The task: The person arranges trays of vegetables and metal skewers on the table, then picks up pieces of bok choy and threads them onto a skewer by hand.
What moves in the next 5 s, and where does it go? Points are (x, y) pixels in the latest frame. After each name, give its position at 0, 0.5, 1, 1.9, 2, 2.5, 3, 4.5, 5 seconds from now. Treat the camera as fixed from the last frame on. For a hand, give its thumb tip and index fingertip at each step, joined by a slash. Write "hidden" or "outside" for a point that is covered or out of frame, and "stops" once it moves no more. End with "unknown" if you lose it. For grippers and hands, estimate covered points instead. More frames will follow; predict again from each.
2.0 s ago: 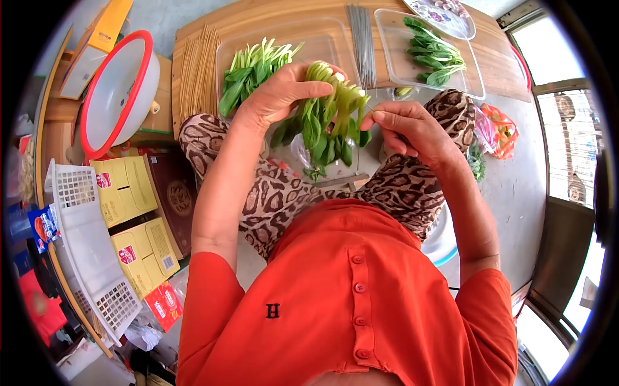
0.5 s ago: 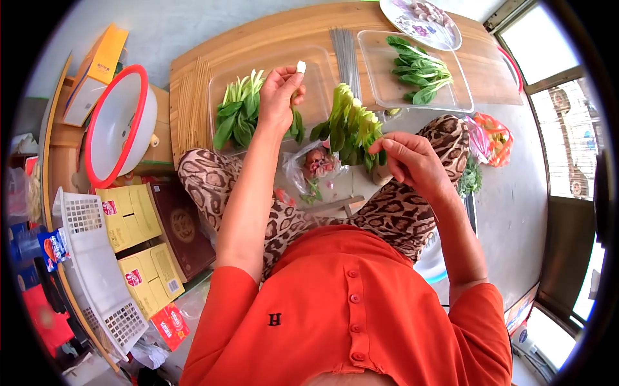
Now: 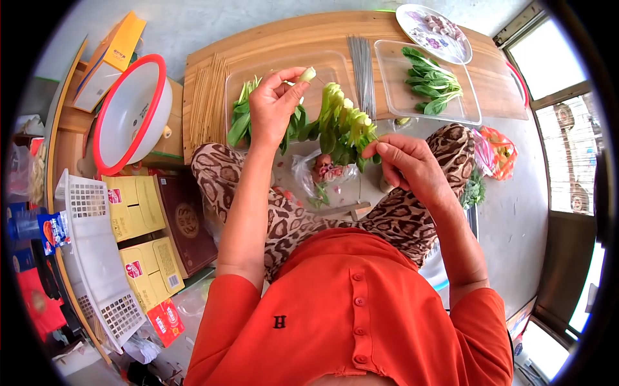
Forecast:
skewer loaded with bok choy: (342, 125) (331, 125) (326, 124) (324, 128) (324, 128) (355, 108) (410, 45) (435, 81) (435, 81)
bok choy piece: (293, 108) (292, 108) (294, 107) (293, 112) (294, 112) (327, 91) hidden hidden hidden
left hand: (304, 82)/(302, 71) (283, 77)/(296, 68) (281, 83)/(292, 72) (284, 87)/(295, 75) (287, 88)/(297, 77) (293, 81)/(304, 77) (286, 107)/(292, 104) (306, 136)/(311, 131) (312, 145)/(314, 138)
right hand: (382, 144)/(368, 157) (372, 147)/(357, 163) (366, 147)/(352, 163) (366, 150)/(353, 165) (366, 151)/(353, 165) (393, 122)/(378, 135) (444, 57)/(430, 61) (365, 98)/(365, 96) (366, 99)/(365, 97)

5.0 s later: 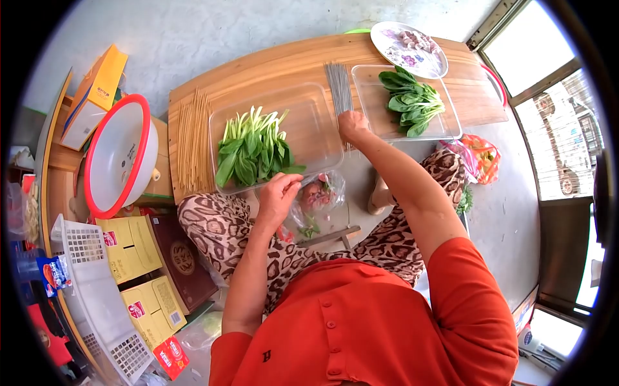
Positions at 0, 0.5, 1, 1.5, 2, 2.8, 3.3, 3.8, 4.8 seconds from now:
metal skewer: hidden (348, 130) (329, 204) (333, 163) (345, 152) (345, 160) (352, 185) (340, 205) (334, 207)
small bunch of bok choy leaves: hidden hidden hidden hidden hidden (235, 119) (270, 142) (279, 164) (281, 170)
left hand: (298, 185)/(299, 178) (298, 186)/(300, 180) (309, 165)/(313, 159) (329, 183)/(334, 183) (250, 113)/(248, 113) (239, 103)/(238, 97) (266, 114)/(262, 106) (274, 128)/(267, 124) (272, 134)/(267, 130)
right hand: (346, 128)/(345, 126) (344, 115)/(345, 119) (332, 200)/(335, 204) (332, 151)/(327, 161) (345, 136)/(337, 141) (341, 142)/(334, 148) (341, 158)/(328, 161) (325, 180)/(309, 181) (323, 185)/(309, 186)

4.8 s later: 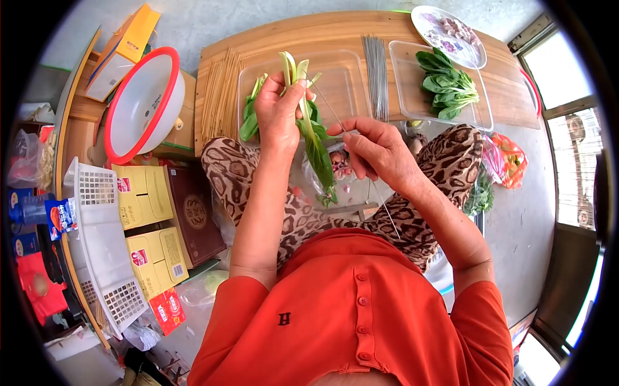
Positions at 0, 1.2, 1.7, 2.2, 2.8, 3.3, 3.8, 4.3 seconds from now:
metal skewer: (358, 162) (369, 168) (368, 168) (369, 170) (376, 161) (389, 164) (373, 181) (373, 183)
small bunch of bok choy leaves: (308, 121) (313, 111) (314, 112) (315, 113) (317, 111) (299, 127) (316, 119) (316, 117)
left hand: (303, 83)/(297, 79) (308, 86)/(312, 80) (308, 86)/(313, 80) (309, 87)/(313, 80) (309, 94)/(308, 79) (262, 87)/(279, 76) (306, 89)/(319, 80) (312, 91)/(327, 83)
right hand: (349, 137)/(334, 137) (356, 139)/(341, 142) (355, 140)/(338, 142) (354, 140)/(339, 143) (361, 126)/(344, 129) (377, 132)/(361, 133) (358, 154)/(340, 158) (357, 154)/(339, 158)

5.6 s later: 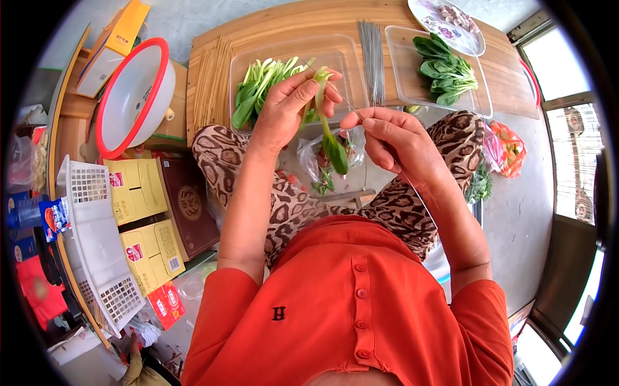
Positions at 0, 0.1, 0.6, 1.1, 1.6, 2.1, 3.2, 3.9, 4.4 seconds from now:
metal skewer: (389, 154) (389, 155) (408, 158) (418, 151) (401, 144) (373, 138) (363, 142) (364, 145) (366, 150)
small bunch of bok choy leaves: (324, 116) (320, 116) (369, 116) (385, 124) (369, 116) (342, 111) (334, 117) (330, 122) (330, 127)
bok choy piece: hidden hidden hidden hidden (287, 73) (291, 83) (285, 87) stops
left hand: (315, 80)/(337, 76) (317, 83)/(339, 80) (295, 62)/(300, 60) (301, 77)/(294, 69) (293, 55)/(290, 49) (293, 56)/(299, 51) (286, 63)/(292, 55) (291, 68)/(296, 63) (290, 72)/(293, 66)
right hand: (369, 118)/(347, 127) (369, 119)/(348, 127) (391, 124)/(374, 134) (405, 125)/(388, 130) (386, 119)/(370, 126) (359, 111)/(341, 119) (349, 115)/(333, 124) (349, 121)/(331, 127) (352, 126)/(333, 133)

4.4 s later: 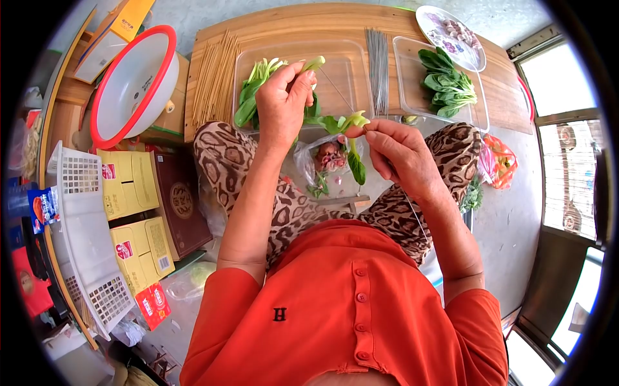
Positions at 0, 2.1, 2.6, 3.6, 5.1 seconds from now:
metal skewer: (383, 157) (421, 160) (411, 151) (399, 155) (397, 161)
small bunch of bok choy leaves: (350, 132) (404, 138) (390, 123) (370, 138) (363, 141)
bok choy piece: (304, 91) (391, 126) (375, 112) (354, 121) (348, 125)
left hand: (311, 74)/(313, 68) (304, 69)/(305, 61) (320, 48)/(324, 43) (331, 65)/(324, 52) (326, 70)/(319, 54)
right hand: (372, 134)/(352, 139) (415, 136)/(398, 138) (401, 124)/(383, 127) (388, 132)/(367, 135) (385, 136)/(364, 139)

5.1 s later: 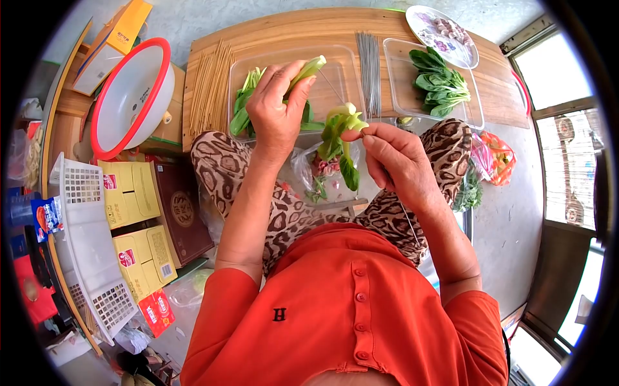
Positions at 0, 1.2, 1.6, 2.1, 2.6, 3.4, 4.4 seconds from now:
metal skewer: (382, 162) (415, 162) (411, 159) (403, 157) (390, 154) (367, 154) (369, 158)
small bunch of bok choy leaves: (348, 145) (392, 145) (381, 142) (383, 140) (368, 137) (342, 140) (334, 145)
bok choy piece: (333, 130) (382, 128) (371, 128) (371, 128) (353, 125) hidden hidden
bok choy piece: (300, 82) (382, 112) (371, 111) (371, 112) (354, 106) (318, 111) (319, 112)
small bunch of bok choy stalks: hidden hidden hidden (268, 85) (263, 68) (295, 94) (303, 103)
left hand: (310, 77)/(303, 63) (264, 60)/(262, 52) (287, 80)/(279, 75) (282, 76)/(280, 74) (268, 52)/(266, 48) (298, 72)/(295, 67) (310, 85)/(304, 79)
right hand: (369, 139)/(349, 143) (407, 130)/(391, 132) (402, 131)/(385, 134) (394, 131)/(379, 135) (380, 127)/(362, 132) (354, 127)/(336, 134) (352, 124)/(333, 130)

